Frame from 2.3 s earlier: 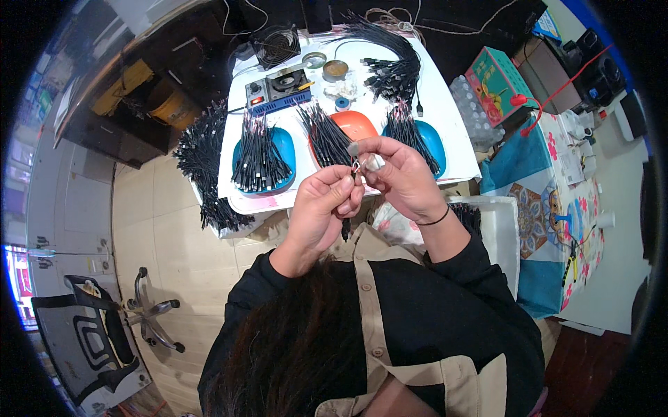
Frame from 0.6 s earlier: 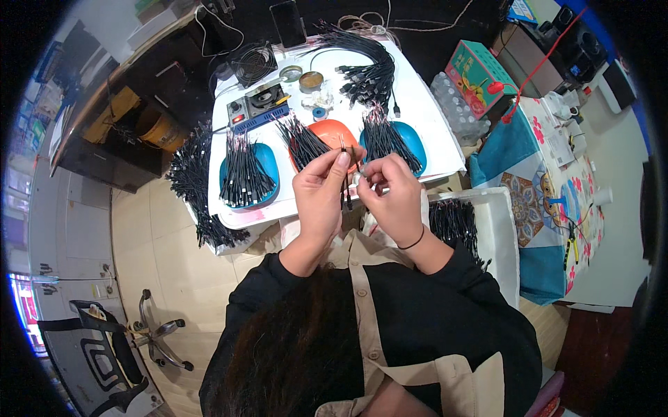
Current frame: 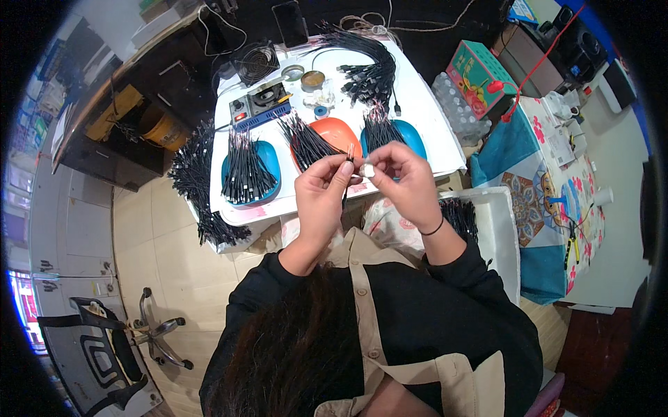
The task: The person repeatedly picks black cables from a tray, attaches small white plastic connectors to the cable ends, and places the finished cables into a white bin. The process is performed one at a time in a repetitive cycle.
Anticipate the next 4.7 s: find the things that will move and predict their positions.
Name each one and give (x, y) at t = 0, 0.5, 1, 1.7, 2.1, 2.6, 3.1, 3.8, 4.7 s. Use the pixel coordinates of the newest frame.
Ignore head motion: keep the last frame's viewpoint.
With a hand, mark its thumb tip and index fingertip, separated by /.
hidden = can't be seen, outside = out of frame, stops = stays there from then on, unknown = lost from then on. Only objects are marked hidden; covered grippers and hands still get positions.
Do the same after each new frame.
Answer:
bunch of short black cables: (345, 188) (351, 198) (353, 187) (352, 214) (353, 209) (344, 183) (341, 188) (373, 178) (351, 278)
long black USB cable: hidden hidden hidden hidden hidden (396, 93) (404, 86) (368, 191) (364, 286)
left hand: (350, 164)/(355, 159) (353, 171)/(362, 169) (357, 173)/(366, 171) (365, 191)/(373, 192) (368, 190)/(377, 189) (352, 164)/(359, 163) (347, 163)/(355, 165) (377, 130)/(388, 138) (359, 240)/(373, 229)
right hand: (368, 172)/(370, 165) (371, 163)/(364, 157) (373, 165)/(365, 159) (379, 175)/(369, 173) (377, 172)/(363, 168) (398, 89)/(405, 95) (413, 96)/(417, 101) (397, 243)/(397, 232) (380, 237)/(378, 234)

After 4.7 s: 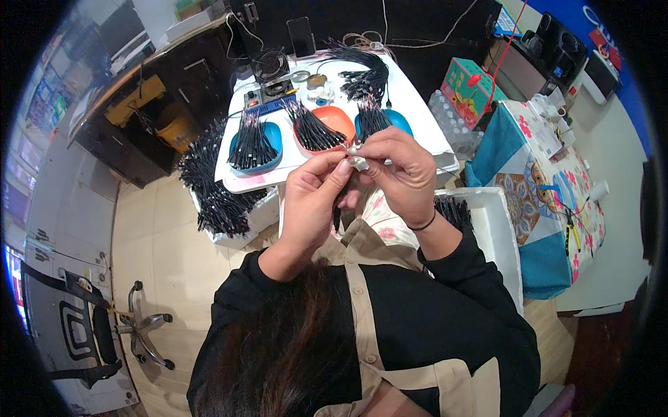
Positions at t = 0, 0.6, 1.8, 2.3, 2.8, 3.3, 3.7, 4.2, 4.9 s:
bunch of short black cables: (337, 203) (343, 207) (352, 198) (332, 224) (340, 222) (357, 195) (360, 204) (357, 209) (344, 231)
long black USB cable: (350, 214) (353, 220) (380, 209) (387, 211) (384, 208) (387, 209) (386, 210) (386, 209) (391, 211)
left hand: (345, 163)/(358, 158) (356, 180)/(366, 179) (363, 188)/(369, 186) (358, 198)/(365, 200) (369, 202)/(374, 206) (369, 205)/(373, 191) (374, 207)/(376, 204) (362, 208)/(368, 206) (357, 214)/(364, 210)
right hand: (363, 161)/(360, 152) (372, 167)/(366, 166) (376, 166)/(376, 166) (406, 163)/(405, 166) (389, 199)/(387, 186) (391, 191)/(386, 190) (394, 200)/(393, 187) (391, 203)/(385, 192) (406, 196)/(400, 184)

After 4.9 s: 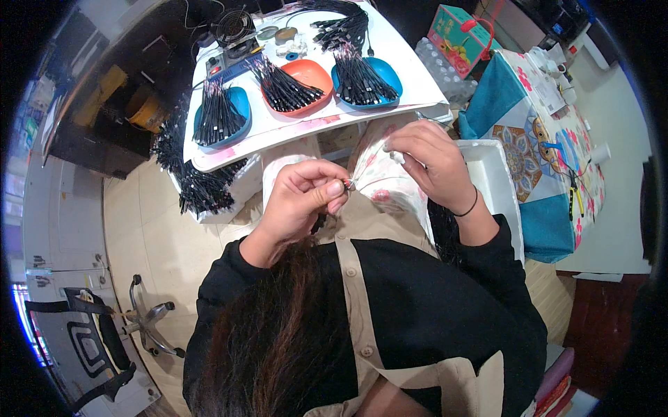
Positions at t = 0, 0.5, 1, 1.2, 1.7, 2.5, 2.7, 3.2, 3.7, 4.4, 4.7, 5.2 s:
bunch of short black cables: (326, 208) (340, 201) (341, 191) (347, 191) (347, 214) (338, 205) (337, 199) (269, 62) (264, 35) (272, 39) (270, 40) (248, 31)
long black USB cable: (381, 179) (369, 185) (381, 180) (374, 187) (363, 206) (346, 210) (342, 204) (291, 101) (235, 98) (230, 102) (231, 103) (234, 85)
left hand: (340, 186)/(348, 180) (350, 185)/(359, 179) (349, 190)/(354, 185) (352, 190)/(359, 186) (348, 201)/(362, 196) (345, 207)/(356, 199) (344, 202)/(354, 195) (285, 52)/(289, 52) (276, 34)/(278, 32) (273, 40)/(277, 39) (271, 40)/(277, 40) (253, 33)/(254, 30)
right hand: (398, 160)/(390, 145) (375, 180)/(371, 166) (384, 184)/(379, 168) (377, 189)/(378, 173) (379, 203)/(377, 195) (365, 207)/(363, 195) (361, 199)/(359, 188) (367, 104)/(361, 93) (369, 129)/(358, 112) (363, 142)/(348, 123) (360, 146)/(345, 124) (366, 148)/(351, 132)

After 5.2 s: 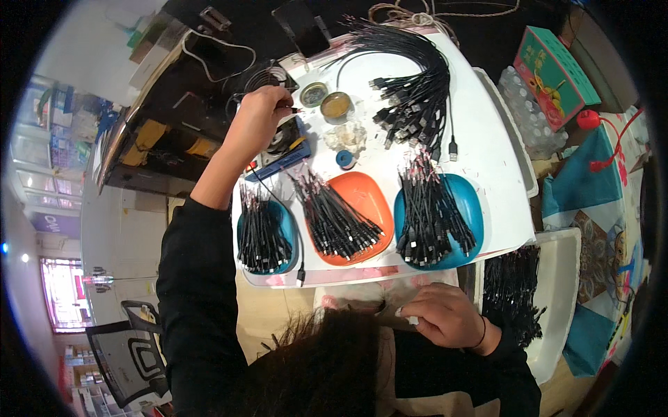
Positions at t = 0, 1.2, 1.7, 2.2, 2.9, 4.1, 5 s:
bunch of short black cables: (280, 109) (265, 133) hidden hidden hidden hidden hidden
long black USB cable: (273, 195) (285, 203) (239, 218) outside hidden hidden hidden
bunch of short black cables: hidden hidden hidden hidden hidden (230, 223) (329, 350)
left hand: (288, 112)/(288, 106) (264, 136)/(268, 133) (164, 155)/(163, 134) unknown
right hand: (415, 321)/(401, 311) (397, 324)/(385, 314) (392, 328)/(383, 316) unknown

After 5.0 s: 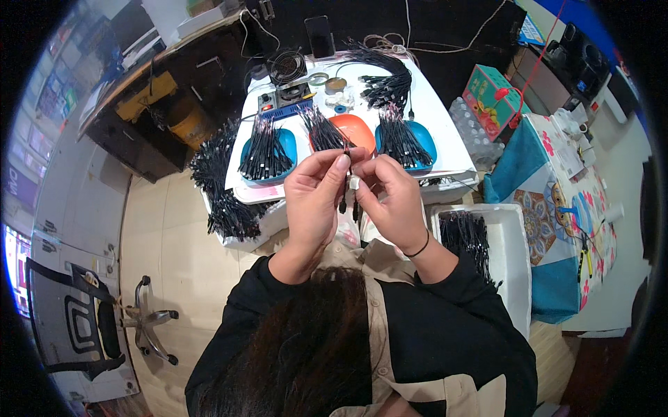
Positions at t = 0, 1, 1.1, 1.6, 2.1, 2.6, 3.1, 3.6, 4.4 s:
bunch of short black cables: (344, 186) (358, 217) (358, 218) (357, 214) (361, 221) (351, 199) (359, 196) (363, 196) (358, 189)
short black cable: hidden hidden hidden hidden hidden hidden (412, 138) (416, 139) (377, 186)
left hand: (342, 158)/(349, 150) (357, 187)/(368, 184) (358, 188)/(368, 185) (356, 191)/(365, 187) (367, 204)/(371, 195) (361, 188)/(366, 187) (362, 182)/(369, 181) (364, 180)/(371, 179) (359, 159)/(367, 150)
right hand: (360, 184)/(361, 176) (377, 178)/(368, 167) (377, 180)/(368, 166) (378, 184)/(368, 173) (380, 187)/(364, 178) (420, 131)/(422, 132) (414, 132)/(416, 133) (413, 127)/(416, 127) (384, 160)/(380, 156)

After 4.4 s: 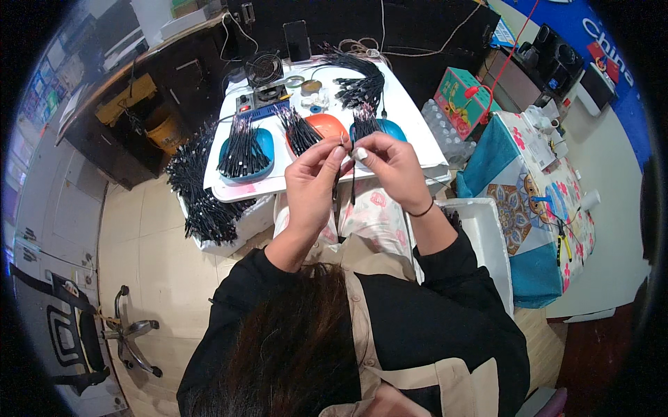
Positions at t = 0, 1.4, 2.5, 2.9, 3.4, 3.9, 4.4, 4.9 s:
bunch of short black cables: (336, 179) (339, 203) (327, 184) (401, 152) (377, 199) (360, 220) (339, 193) (344, 205)
short black cable: (354, 177) (339, 206) hidden hidden hidden hidden hidden hidden
long black USB cable: (382, 92) (382, 92) (389, 89) (397, 91) (401, 243) (375, 200) (359, 249) (358, 255)
left hand: (337, 151)/(344, 142) (348, 173)/(356, 176) (335, 163)/(343, 169) (401, 112)/(409, 118) (392, 196)/(400, 201) (375, 220)/(383, 225) (341, 172)/(352, 164) (351, 179)/(364, 182)
right hand: (360, 152)/(356, 149) (365, 166)/(357, 159) (404, 107)/(414, 110) (415, 228)/(417, 223) (406, 192)/(398, 182) (374, 176)/(370, 162) (371, 163)/(370, 154) (367, 168)/(362, 165)

